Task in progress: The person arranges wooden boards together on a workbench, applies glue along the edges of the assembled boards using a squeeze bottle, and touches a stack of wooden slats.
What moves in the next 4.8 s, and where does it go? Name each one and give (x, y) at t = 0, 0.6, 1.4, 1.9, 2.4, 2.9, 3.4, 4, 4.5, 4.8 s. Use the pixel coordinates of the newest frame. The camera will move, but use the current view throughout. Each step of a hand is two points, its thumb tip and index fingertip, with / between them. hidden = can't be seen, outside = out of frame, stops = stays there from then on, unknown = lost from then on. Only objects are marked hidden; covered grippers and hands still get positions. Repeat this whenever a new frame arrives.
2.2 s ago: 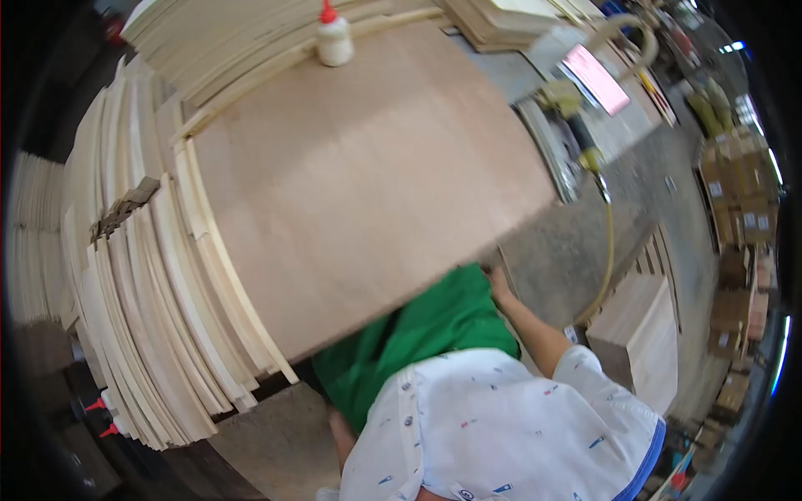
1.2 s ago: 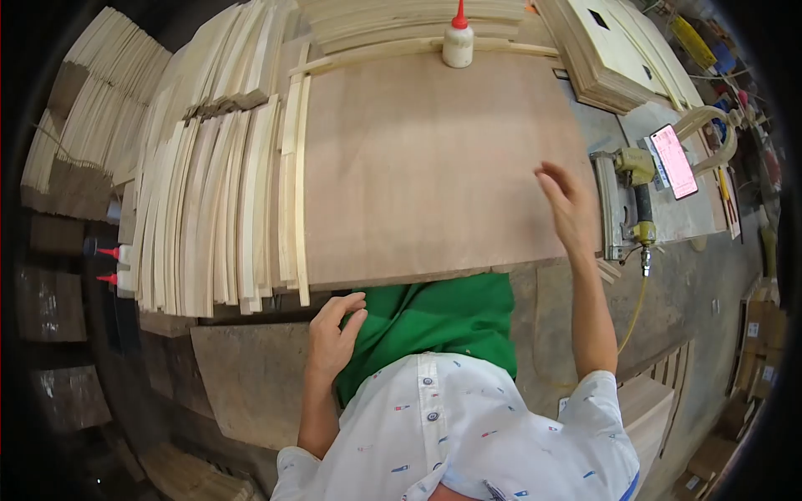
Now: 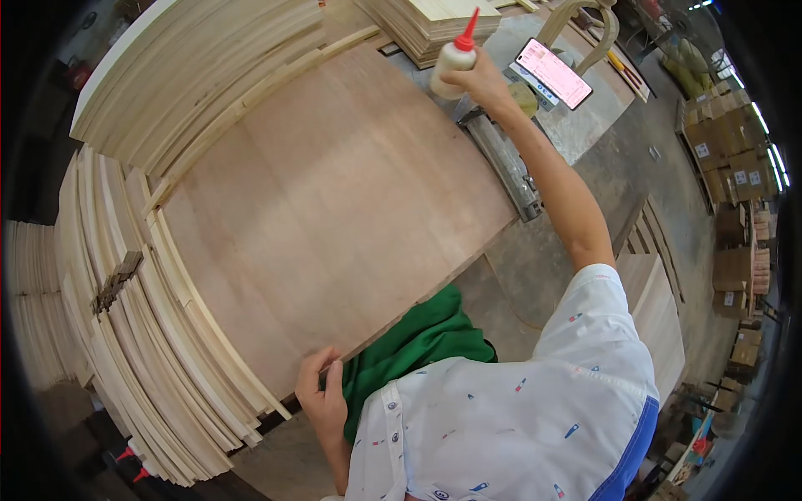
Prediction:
white glue bottle with red nozzle: (454, 66) (361, 118) (362, 132) stops
yellow-green pneumatic nail gun: (511, 150) (511, 150) (511, 150) (511, 150) (511, 150) (517, 132) (575, 131) (591, 158) (589, 165) (583, 165)
strip of metal nails: hidden (481, 95) hidden hidden (442, 88) (462, 89) (462, 89) (467, 85) (481, 82) (488, 82)
left hand: (334, 364)/(329, 351) (404, 286)/(403, 271) (398, 295)/(398, 280) (394, 290)/(394, 279) (391, 286)/(390, 278) (430, 234)/(427, 210) (481, 151)/(470, 123) (457, 116)/(457, 110) (472, 106)/(471, 100) (475, 94)/(474, 80)
right hand: (439, 78)/(451, 52) (377, 137)/(379, 104) (444, 79)/(425, 77) (439, 89)/(432, 84) (454, 88)/(443, 77) (525, 111)/(537, 102) (572, 135)/(578, 129) (595, 166)/(601, 161) (591, 172)/(596, 167) (587, 170)/(591, 165)

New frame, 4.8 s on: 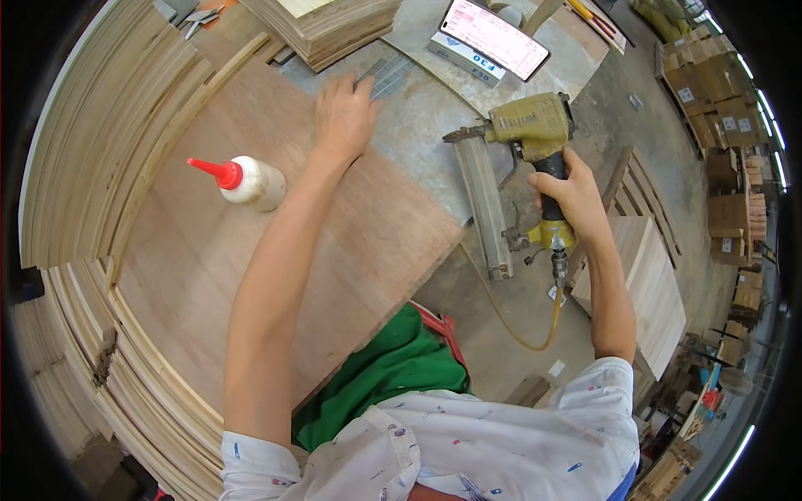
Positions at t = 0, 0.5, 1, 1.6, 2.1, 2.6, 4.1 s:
white glue bottle with red nozzle: (252, 182) (252, 182) (252, 182) (252, 182) (252, 182) (285, 156) (386, 75)
yellow-green pneumatic nail gun: (526, 169) (521, 167) (523, 169) (515, 160) (480, 137) (472, 140) (472, 140)
strip of metal nails: (387, 75) (388, 74) (402, 88) (421, 75) (392, 63) (392, 63) hidden
wooden board with rectangular cutout: (299, 8) (299, 8) (299, 8) (299, 8) (299, 8) (299, 8) outside
left hand: (372, 96)/(367, 78) (362, 88)/(369, 72) (374, 91)/(392, 80) (397, 94)/(401, 82) (317, 367)/(315, 350) (318, 452)/(311, 442) (254, 425)/(248, 415)
right hand: (532, 176)/(539, 165) (524, 172)/(532, 166) (527, 175)/(533, 168) (519, 158)/(526, 156) (487, 126)/(491, 125) (290, 199)/(286, 129) outside

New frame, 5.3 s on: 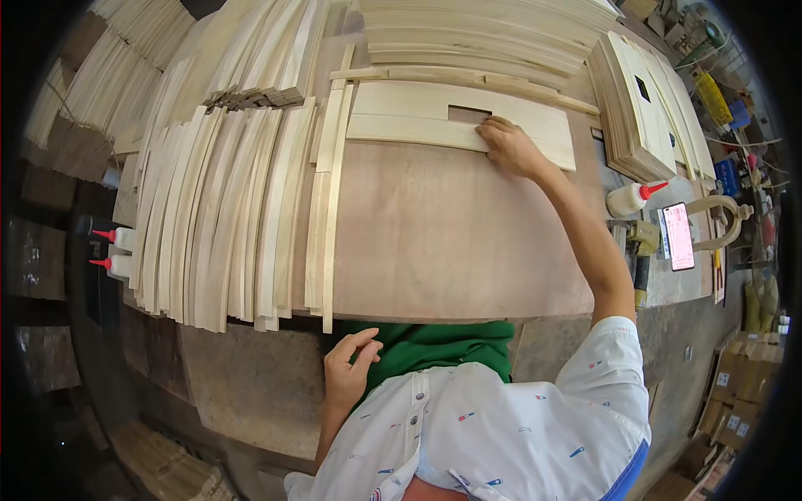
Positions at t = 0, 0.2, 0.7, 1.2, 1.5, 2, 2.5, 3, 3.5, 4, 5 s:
wooden board with rectangular cutout: (457, 119) (455, 113) (452, 132) (452, 132) (452, 132) (452, 132) (452, 132) (449, 115) (462, 85) (450, 93) (456, 99)
left hand: (374, 346)/(374, 331) (380, 340)/(379, 326) (381, 398)/(377, 389) outside outside outside (400, 375)/(396, 358) (382, 333)/(384, 318) (412, 319)/(417, 307) (382, 307)/(377, 287) (434, 275)/(440, 252)
right hand: (494, 150)/(481, 128) (493, 141)/(477, 121) (512, 223)/(509, 227) (546, 495)/(543, 491) (540, 489)/(542, 486) (545, 485)/(543, 475) (481, 147)/(481, 124) (480, 136)/(471, 122) (521, 112)/(511, 98) (509, 87)/(503, 69) (509, 124)/(485, 104)

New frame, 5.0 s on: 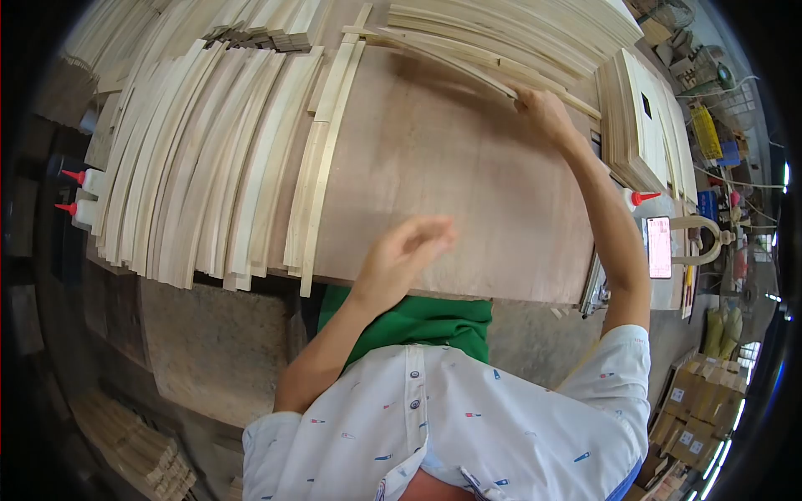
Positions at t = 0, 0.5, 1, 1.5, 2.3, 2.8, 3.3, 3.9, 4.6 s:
wooden board with rectangular cutout: (476, 73) (455, 80) (457, 80) (446, 353) (468, 239) (476, 148) (476, 136) (463, 89) (468, 92)
left hand: (440, 242)/(446, 219) (370, 309)/(373, 293) (379, 334)/(382, 315) (457, 439)/(465, 419) (466, 412)/(479, 390) (433, 328)/(439, 312) (436, 230)/(439, 211) (424, 268)/(429, 251) outside
right hand: (523, 108)/(503, 84) (504, 104)/(483, 81) (496, 99)/(482, 87) (508, 353)/(487, 335) (544, 291)/(528, 268) (506, 136)/(506, 110) (499, 172)/(502, 149) (485, 121)/(485, 101) (639, 28)/(638, 28)

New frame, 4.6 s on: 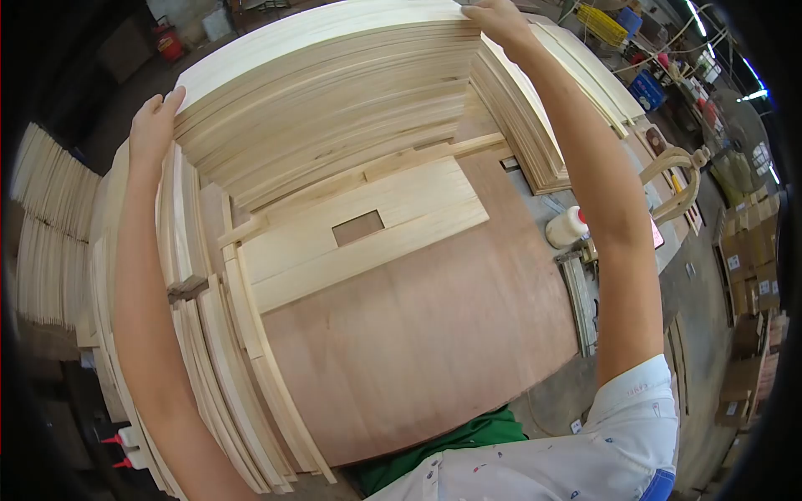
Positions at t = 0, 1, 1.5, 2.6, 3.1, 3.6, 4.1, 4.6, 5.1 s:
plain wide wooden board: (313, 28) (381, 317) (382, 327) (423, 399) (415, 395) stops
plain wide wooden board: hidden hidden hidden (374, 335) (374, 335) (374, 335) (380, 305) (382, 289) (382, 289)
left hand: (177, 93)/(159, 96) (271, 377)/(248, 359) (297, 379)/(276, 361) (349, 458)/(328, 444) (381, 455)/(360, 435) (370, 442)/(339, 416) (341, 383)/(295, 368) (384, 452)/(355, 424) (382, 451)/(354, 424)
right hand: (471, 13)/(472, 11) (539, 264)/(539, 245) (521, 287)/(522, 273) (557, 358)/(558, 344) (541, 360)/(542, 343) (535, 351)/(538, 331) (501, 342)/(506, 319) (528, 323)/(529, 303) (527, 322)/(528, 304)

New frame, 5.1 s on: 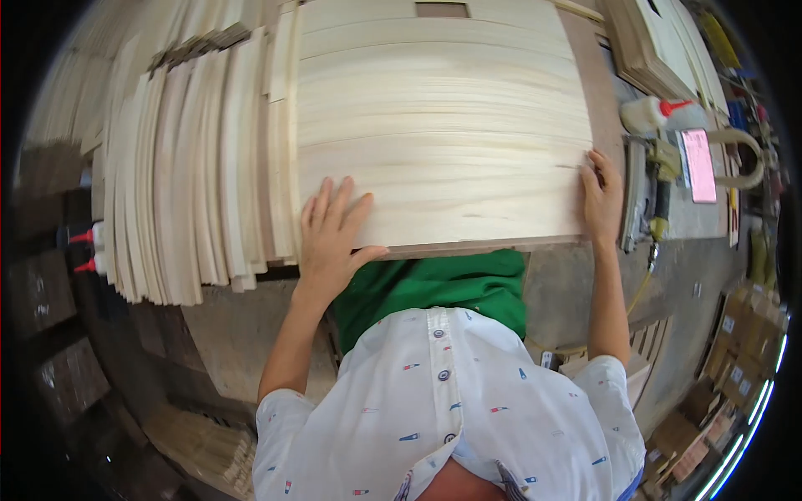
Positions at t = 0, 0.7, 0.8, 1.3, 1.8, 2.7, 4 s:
white glue bottle with red nozzle: (644, 114) (644, 114) (644, 114) (644, 114) (644, 114) (644, 114) (463, 173)
plain wide wooden board: (449, 190) (449, 188) (449, 188) (449, 188) (460, 196) (467, 190) (530, 197)
left hand: (383, 250)/(365, 198) (329, 214)/(301, 190) (331, 214)/(301, 192) (330, 215)/(301, 194) (331, 214)/(310, 194) (327, 214)/(306, 195) (426, 234)/(404, 172)
right hand: (587, 168)/(592, 153) (582, 169)/(592, 154) (582, 170)/(592, 154) (581, 170)/(590, 155) (582, 173)/(592, 159) (648, 119)/(671, 118) (477, 247)/(466, 173)

